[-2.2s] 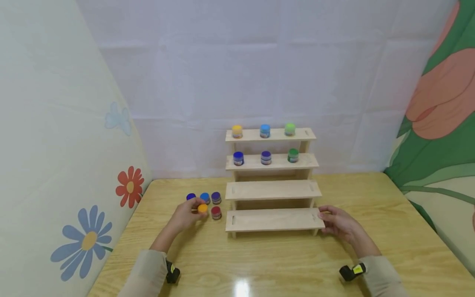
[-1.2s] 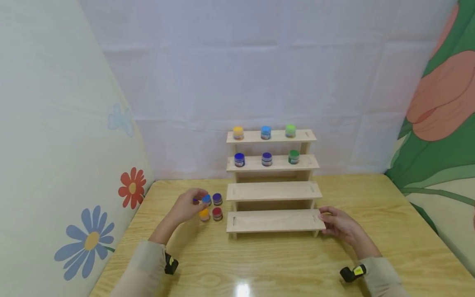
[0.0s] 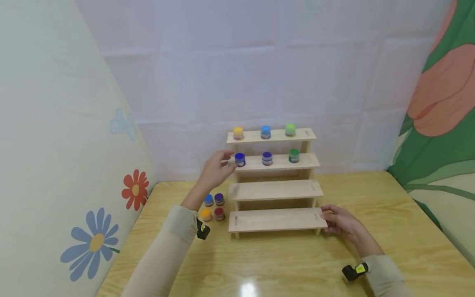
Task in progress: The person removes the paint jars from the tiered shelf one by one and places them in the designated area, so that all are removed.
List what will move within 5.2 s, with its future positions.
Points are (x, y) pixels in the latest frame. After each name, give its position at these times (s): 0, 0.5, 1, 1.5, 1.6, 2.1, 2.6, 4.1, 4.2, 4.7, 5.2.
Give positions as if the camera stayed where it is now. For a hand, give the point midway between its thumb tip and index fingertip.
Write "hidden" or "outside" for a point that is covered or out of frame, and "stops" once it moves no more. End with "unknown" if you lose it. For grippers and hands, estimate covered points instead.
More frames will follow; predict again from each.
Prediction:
dark blue paint jar: (240, 159) (240, 159) (240, 159) (239, 159) (237, 158) (226, 162) (213, 173) (190, 208) (189, 209) (190, 214) (191, 215)
left hand: (220, 159) (223, 159) (225, 158) (225, 158) (224, 158) (213, 162) (200, 173) (177, 204) (177, 206) (178, 211) (178, 213)

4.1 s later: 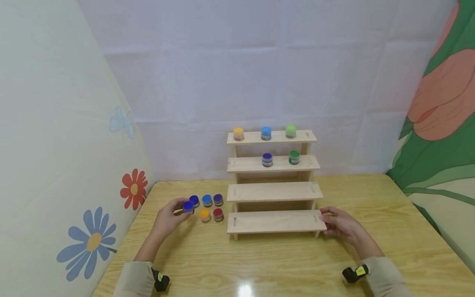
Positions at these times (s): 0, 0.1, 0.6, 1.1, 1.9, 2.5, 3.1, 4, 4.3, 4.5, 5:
left hand: (176, 204) (176, 206) (176, 211) (177, 213) (177, 193) (200, 174) (223, 164) (245, 156) (249, 156) (252, 157) (255, 157)

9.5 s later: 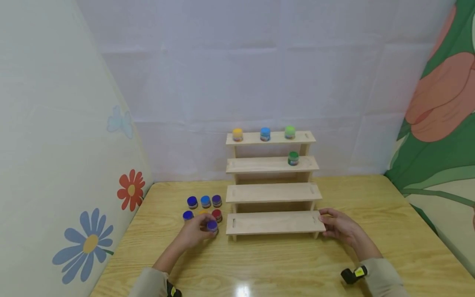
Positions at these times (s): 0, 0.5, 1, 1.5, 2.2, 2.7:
left hand: (201, 227) (202, 227) (202, 209) (224, 184) (255, 166) (266, 158)

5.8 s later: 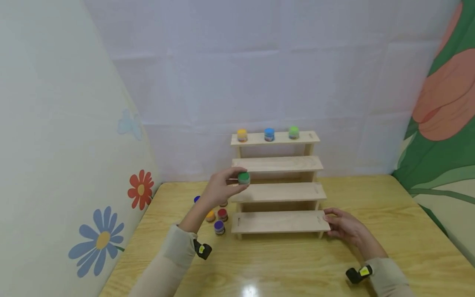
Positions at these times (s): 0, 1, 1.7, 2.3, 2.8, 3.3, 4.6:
dark green paint jar: (243, 179) (218, 200) (206, 212) (203, 219) (205, 225) stops
left hand: (232, 178) (206, 197) (194, 209) (191, 215) (194, 223) (195, 225) (197, 202)

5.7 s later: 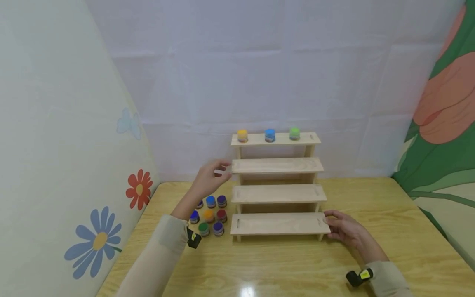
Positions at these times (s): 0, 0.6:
left hand: (217, 168) (221, 146)

